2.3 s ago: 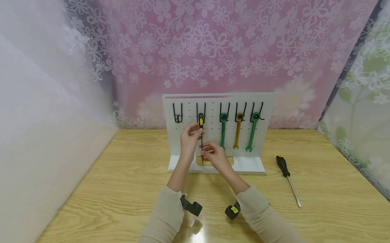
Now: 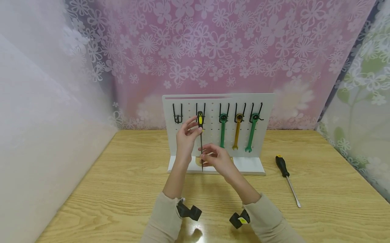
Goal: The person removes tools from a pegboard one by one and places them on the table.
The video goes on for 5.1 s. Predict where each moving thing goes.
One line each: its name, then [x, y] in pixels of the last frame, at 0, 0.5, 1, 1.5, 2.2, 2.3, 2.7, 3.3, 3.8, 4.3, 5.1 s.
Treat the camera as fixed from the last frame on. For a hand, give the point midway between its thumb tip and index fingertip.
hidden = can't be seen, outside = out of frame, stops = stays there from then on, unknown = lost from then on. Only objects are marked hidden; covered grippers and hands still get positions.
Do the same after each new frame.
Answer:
thin round file with black and yellow handle: [201, 140] [201, 138] [201, 138] [202, 137] [201, 137] [201, 137] [202, 139] [201, 141] [202, 142] [208, 142] [240, 149]
left hand: [203, 122] [203, 120] [203, 120] [204, 118] [203, 117] [203, 117] [204, 120] [203, 121] [204, 122] [210, 123] [240, 131]
right hand: [204, 152] [204, 150] [204, 150] [204, 149] [204, 148] [204, 148] [204, 150] [204, 153] [204, 154] [210, 156] [244, 163]

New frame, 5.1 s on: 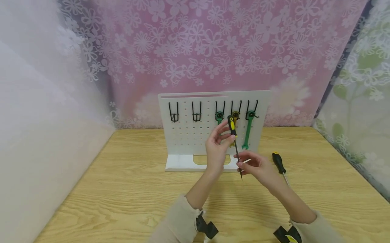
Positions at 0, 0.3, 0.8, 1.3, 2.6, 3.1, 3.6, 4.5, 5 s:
thin round file with black and yellow handle: [236, 146] [247, 149] [261, 155] [271, 157] [295, 163] [302, 168] [307, 175] [304, 179] [301, 179]
left hand: [235, 128] [245, 131] [259, 136] [266, 139] [290, 149] [298, 157] [302, 167] [305, 173] [306, 174]
right hand: [240, 160] [252, 164] [268, 168] [278, 170] [302, 173] [309, 177] [315, 184] [313, 187] [308, 185]

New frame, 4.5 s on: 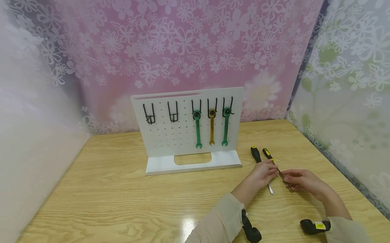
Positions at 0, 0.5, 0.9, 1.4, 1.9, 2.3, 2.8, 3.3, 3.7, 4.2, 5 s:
left hand: [279, 163] [279, 164] [277, 164] [269, 157] [247, 142] [228, 134] [205, 127] [200, 127] [201, 128] stops
right hand: [285, 175] [282, 174] [281, 175] [282, 174] [279, 161] [268, 155] [235, 147] [211, 140] [205, 142] [205, 144] [204, 145]

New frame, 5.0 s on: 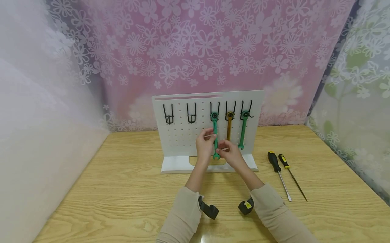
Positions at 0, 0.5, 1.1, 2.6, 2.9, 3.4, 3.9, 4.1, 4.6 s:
green combination wrench: [216, 136] [216, 137] [218, 139] [230, 144] [240, 148] [254, 151] [265, 151] [269, 151] [277, 153]
left hand: [219, 131] [220, 132] [222, 133] [233, 138] [243, 141] [257, 144] [266, 146] [271, 145] [280, 147]
right hand: [220, 147] [221, 149] [223, 151] [236, 156] [245, 158] [260, 159] [271, 159] [275, 159] [285, 158]

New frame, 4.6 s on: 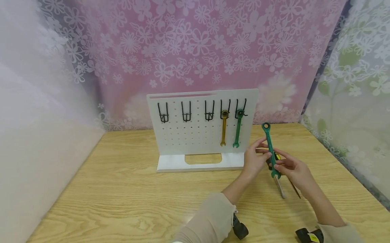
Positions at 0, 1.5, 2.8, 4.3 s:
green combination wrench: [271, 151] [296, 160] [298, 170] [298, 172]
left hand: [273, 145] [297, 156] [302, 171] [298, 165]
right hand: [278, 156] [303, 163] [308, 174] [308, 172]

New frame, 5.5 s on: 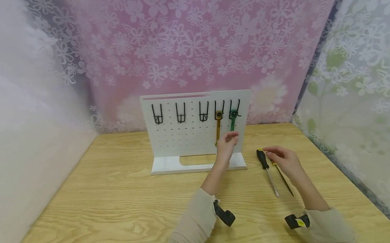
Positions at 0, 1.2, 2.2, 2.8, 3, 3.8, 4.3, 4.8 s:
gold combination wrench: [218, 129] [219, 131] [223, 134] [224, 136] [224, 137] [226, 138] [234, 139] [245, 141]
left hand: [242, 135] [222, 129] [225, 130] [226, 132] [227, 132] [229, 134] [237, 136] [248, 136]
right hand: [269, 150] [225, 138] [226, 141] [227, 143] [228, 144] [230, 146] [237, 147] [248, 149]

